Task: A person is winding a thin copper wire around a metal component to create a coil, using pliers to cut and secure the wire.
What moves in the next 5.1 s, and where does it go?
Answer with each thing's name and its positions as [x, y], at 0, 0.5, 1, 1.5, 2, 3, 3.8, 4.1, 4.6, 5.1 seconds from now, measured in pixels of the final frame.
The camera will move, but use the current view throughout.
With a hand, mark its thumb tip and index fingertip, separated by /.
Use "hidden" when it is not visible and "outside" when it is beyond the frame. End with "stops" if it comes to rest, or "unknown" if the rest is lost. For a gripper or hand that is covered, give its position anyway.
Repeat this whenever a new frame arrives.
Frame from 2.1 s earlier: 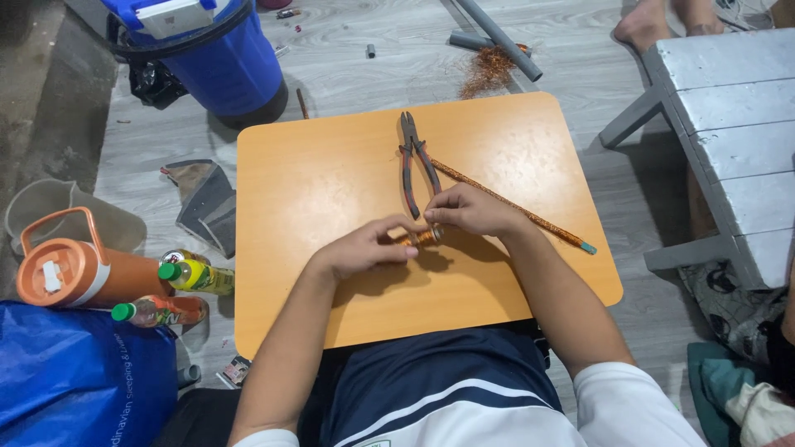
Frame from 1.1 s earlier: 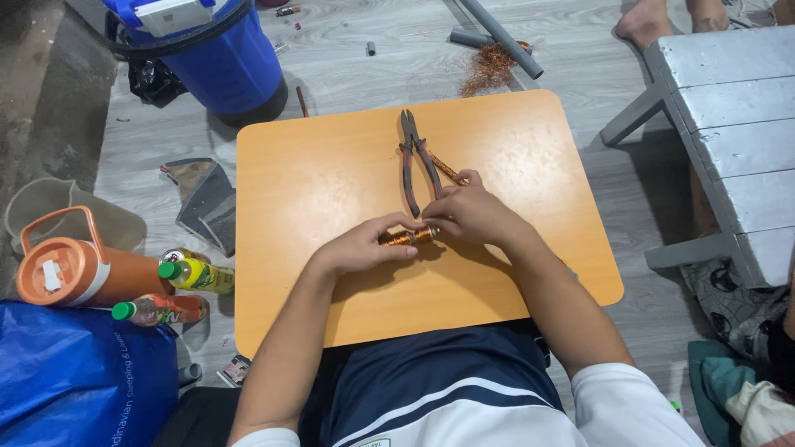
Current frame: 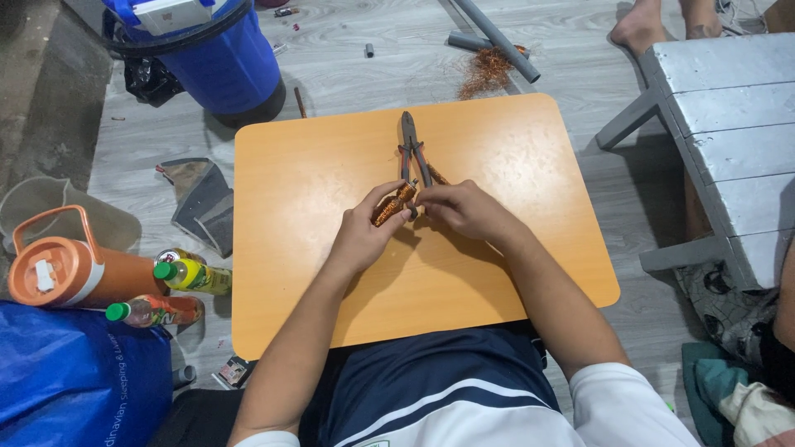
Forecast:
short metal core with copper wire coil: [394, 205] [408, 215] [394, 214] [417, 230] [397, 225] [393, 185] [396, 211] [398, 212] [378, 179] [357, 187]
long thin rod wrapped in copper wire: [437, 176] [437, 176] [424, 178] [488, 212] [476, 208] [479, 202] [437, 206] [463, 195] [479, 209] [479, 190]
left hand: [410, 212]/[405, 178] [409, 218]/[411, 198] [391, 196]/[401, 192] [416, 241]/[430, 233] [421, 236]/[421, 230] [394, 191]/[393, 167] [413, 204]/[417, 185] [414, 203]/[420, 183] [389, 195]/[397, 174] [374, 198]/[387, 182]
right hand: [428, 207]/[411, 201] [429, 201]/[432, 207] [421, 190]/[419, 193] [420, 210]/[440, 212] [417, 220]/[432, 216] [424, 186]/[428, 158] [441, 239]/[441, 235] [480, 216]/[483, 217] [443, 230]/[440, 194] [478, 194]/[467, 188]

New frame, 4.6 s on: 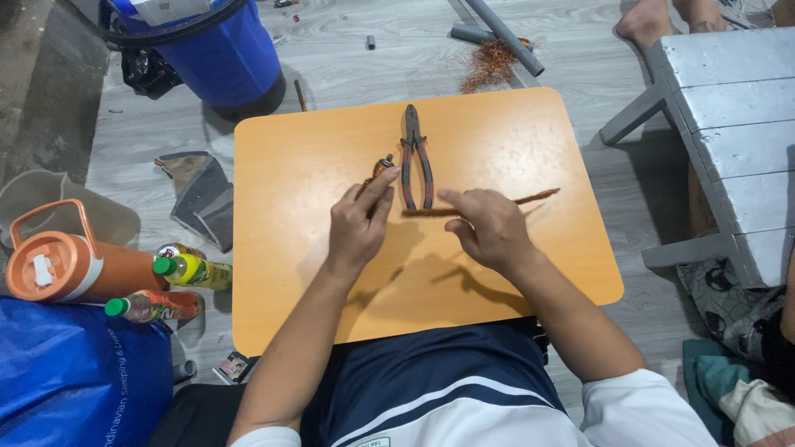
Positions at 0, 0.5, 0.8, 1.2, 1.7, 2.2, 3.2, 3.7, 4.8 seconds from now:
short metal core with copper wire coil: [378, 175] [357, 183] [355, 175] [332, 168] [328, 170] [293, 173] [240, 153] [260, 172] [299, 163]
long thin rod wrapped in copper wire: [481, 207] [480, 186] [492, 215] [523, 209] [552, 216] [558, 222] [545, 221] [579, 182] [573, 221]
left hand: [389, 191]/[397, 170] [374, 194]/[387, 178] [369, 184]/[382, 167] [348, 177]/[359, 161] [347, 178]/[360, 161] [316, 180]/[329, 163] [260, 165]/[265, 143] [273, 194]/[281, 172] [321, 181]/[321, 169]
right hand: [443, 227]/[441, 191] [479, 190]/[468, 185] [489, 215]/[475, 225] [520, 205]/[504, 199] [552, 215]/[540, 212] [553, 216]/[542, 217] [522, 226]/[526, 213] [539, 174]/[545, 176] [482, 230]/[481, 222]

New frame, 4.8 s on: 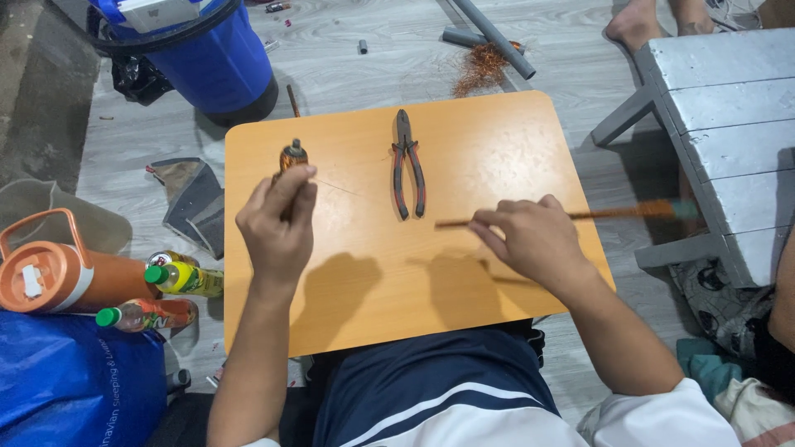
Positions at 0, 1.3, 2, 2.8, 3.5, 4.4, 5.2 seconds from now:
short metal core with copper wire coil: [292, 164] [320, 216] [293, 214] [210, 194] [133, 184] [88, 186] [53, 197]
long thin rod wrapped in copper wire: [565, 217] [561, 189] [567, 210] [600, 247] [594, 242] [632, 274] [657, 255]
left hand: [314, 182]/[314, 170] [327, 232]/[335, 220] [304, 230]/[311, 219] [221, 206]/[232, 205] [149, 197]/[157, 195] [103, 197]/[114, 195] [70, 207]/[82, 203]
right hand: [476, 228]/[475, 221] [580, 178]/[593, 169] [608, 195]/[559, 216] [592, 313]/[603, 286] [582, 300]/[623, 289] [588, 304]/[606, 290] [595, 258]/[644, 270]

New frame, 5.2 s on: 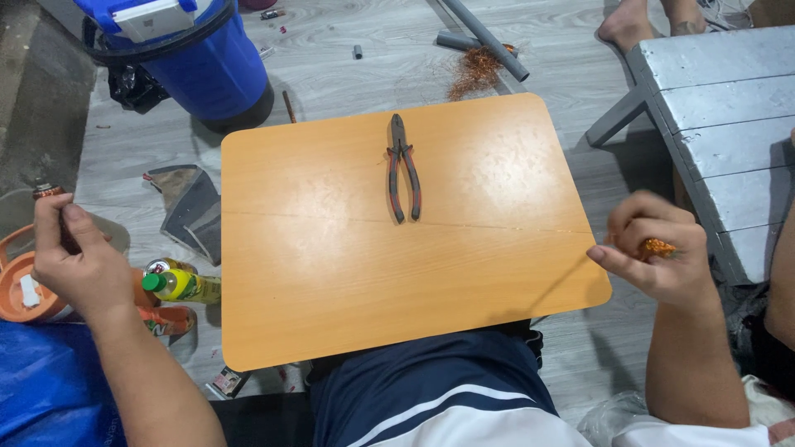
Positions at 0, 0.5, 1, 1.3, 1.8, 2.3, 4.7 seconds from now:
short metal core with copper wire coil: [51, 199] [24, 208] [7, 222] [4, 233] hidden hidden hidden
long thin rod wrapped in copper wire: [648, 247] [646, 250] [672, 247] [682, 256] [685, 265] [718, 291] [741, 241]
left hand: [68, 209]/[80, 204] [41, 218]/[52, 213] [24, 234]/[34, 224] [16, 241]/[22, 229] [5, 246]/[8, 236] outside/[14, 252] unknown
right hand: [588, 252]/[636, 262] [617, 288]/[648, 287] [638, 273]/[689, 270] [638, 262]/[672, 269] [656, 263]/[685, 255] [718, 314]/[733, 297] [742, 269]/[766, 251]

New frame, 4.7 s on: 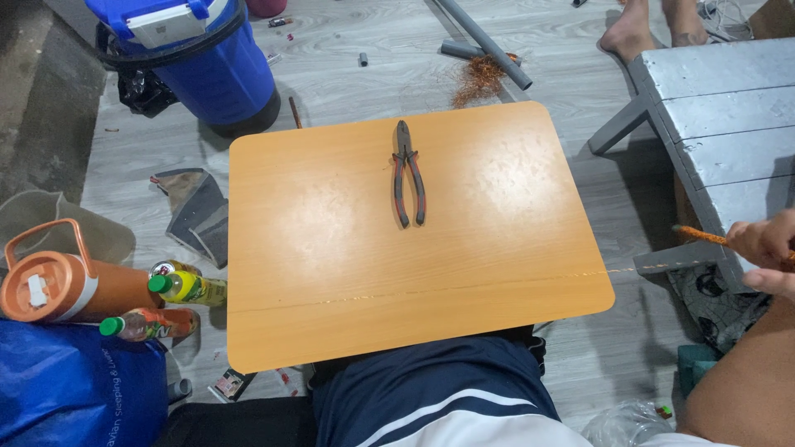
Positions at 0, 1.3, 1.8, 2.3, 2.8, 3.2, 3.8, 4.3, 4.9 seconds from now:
short metal core with copper wire coil: hidden hidden hidden hidden [316, 99] [343, 128] [371, 137] [394, 153] [404, 168]
long thin rod wrapped in copper wire: [739, 245] [729, 283] [709, 282] [633, 296] [571, 306] [529, 314] [529, 314] [529, 314] hidden
right hand: [743, 276]/[767, 259] [758, 268]/[756, 259] [707, 275]/[707, 253] [622, 301]/[616, 316] [559, 324]/[563, 327] [587, 294]/[581, 293] [696, 214]/[689, 213] [425, 178]/[410, 183] [427, 179]/[424, 190]

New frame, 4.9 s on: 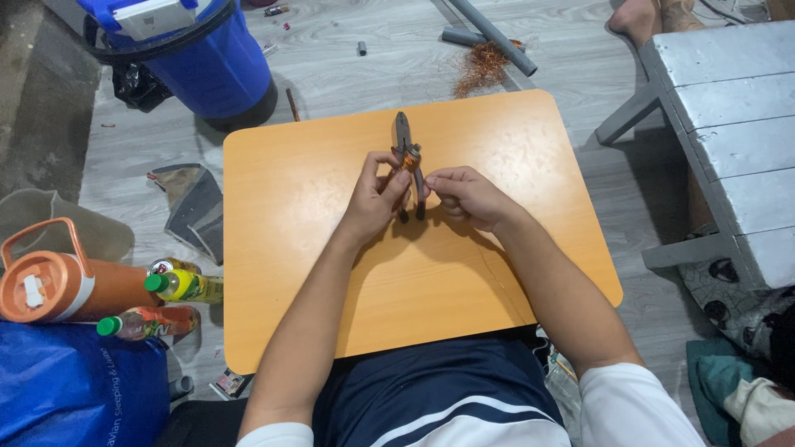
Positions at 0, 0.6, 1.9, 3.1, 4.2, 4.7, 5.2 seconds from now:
short metal core with copper wire coil: [406, 169] [404, 209] [405, 177] [404, 194] [399, 184] [409, 233] [396, 189]
left hand: [407, 172]/[400, 165] [419, 216]/[407, 207] [404, 180]/[398, 180] [417, 199]/[403, 195] [404, 191]/[395, 184] [411, 254]/[415, 228] [409, 201]/[397, 180]
right hand: [430, 180]/[426, 192] [429, 201]/[427, 212] [424, 194]/[422, 206] [428, 210]/[423, 218] [424, 183]/[416, 186] [424, 216]/[420, 219] [423, 199]/[422, 210]

